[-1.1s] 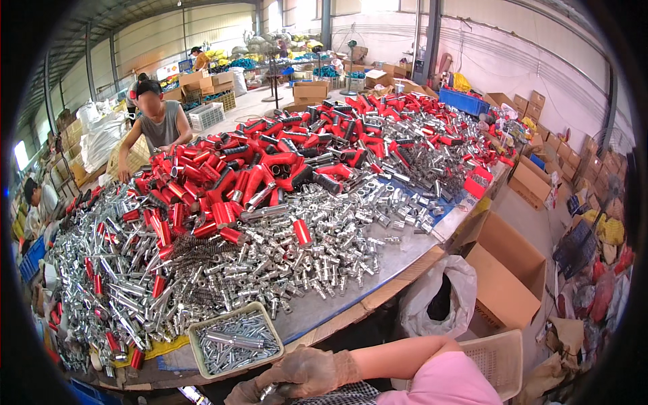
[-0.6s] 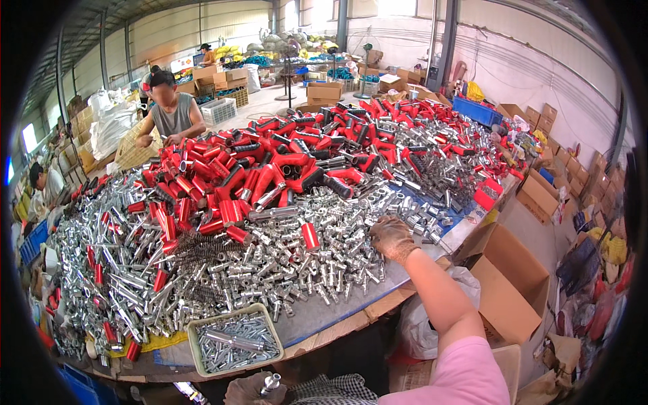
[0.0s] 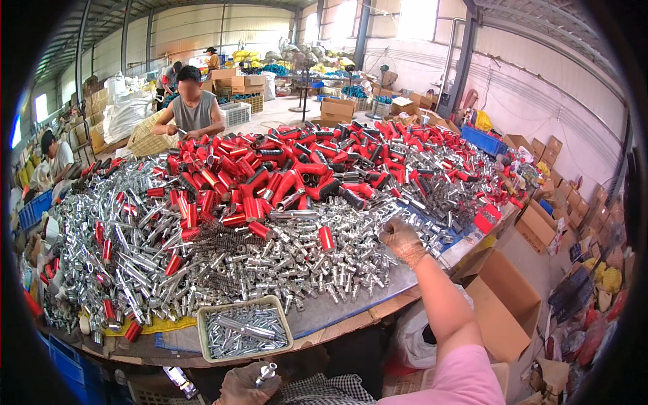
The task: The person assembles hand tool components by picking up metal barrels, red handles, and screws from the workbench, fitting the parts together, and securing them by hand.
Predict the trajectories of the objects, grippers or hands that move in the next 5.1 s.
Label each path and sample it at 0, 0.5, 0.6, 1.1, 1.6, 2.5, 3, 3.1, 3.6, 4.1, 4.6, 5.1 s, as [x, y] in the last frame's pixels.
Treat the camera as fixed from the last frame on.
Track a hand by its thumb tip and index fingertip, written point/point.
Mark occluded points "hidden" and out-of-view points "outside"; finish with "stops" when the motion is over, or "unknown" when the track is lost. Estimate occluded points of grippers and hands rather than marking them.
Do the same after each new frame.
red-handled tool with chrome barrel: [266, 375] [266, 375] [273, 382] [288, 384] [284, 386] [280, 373] [280, 371] [276, 367] [275, 373] [270, 385] stops
chrome threaded cap: [386, 230] [312, 366] [307, 374] [310, 375] [311, 372] [341, 357] [324, 356] [320, 354] [273, 373] [277, 381] [260, 389] [257, 385]
left hand: [277, 379]/[274, 365] [283, 384]/[275, 366] [290, 389]/[286, 370] [292, 390]/[288, 382] [289, 391]/[287, 387] [290, 379]/[287, 370] [292, 375]/[290, 366] [290, 372]/[287, 361] [293, 382]/[291, 363] [286, 392]/[281, 379] stops
right hand: [384, 233]/[390, 231] [322, 376]/[317, 366] [315, 384]/[309, 372] [318, 380]/[301, 361] [326, 376]/[305, 364] [351, 367]/[328, 360] [329, 375]/[312, 355] [326, 371]/[310, 348] [293, 370]/[272, 357] [288, 392]/[288, 363] [284, 394]/[266, 391] [268, 394]/[255, 358]

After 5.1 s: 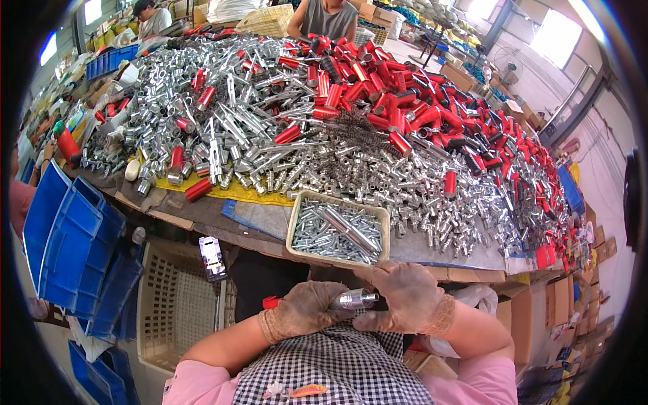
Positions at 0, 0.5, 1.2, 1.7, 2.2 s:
red-handled tool with chrome barrel: [334, 302] [337, 301] [339, 304] [298, 307] [373, 310]
chrome threaded cap: [357, 299] [355, 299] [361, 302] [305, 305] hidden
left hand: [352, 316]/[350, 301] [354, 310]/[353, 296] [354, 315]/[356, 302] [327, 311]/[317, 298] [351, 296]/[363, 299]
right hand: [356, 313]/[359, 267] [352, 319]/[343, 273] [362, 315]/[355, 272] [362, 317]/[360, 279] [375, 308]/[370, 305]

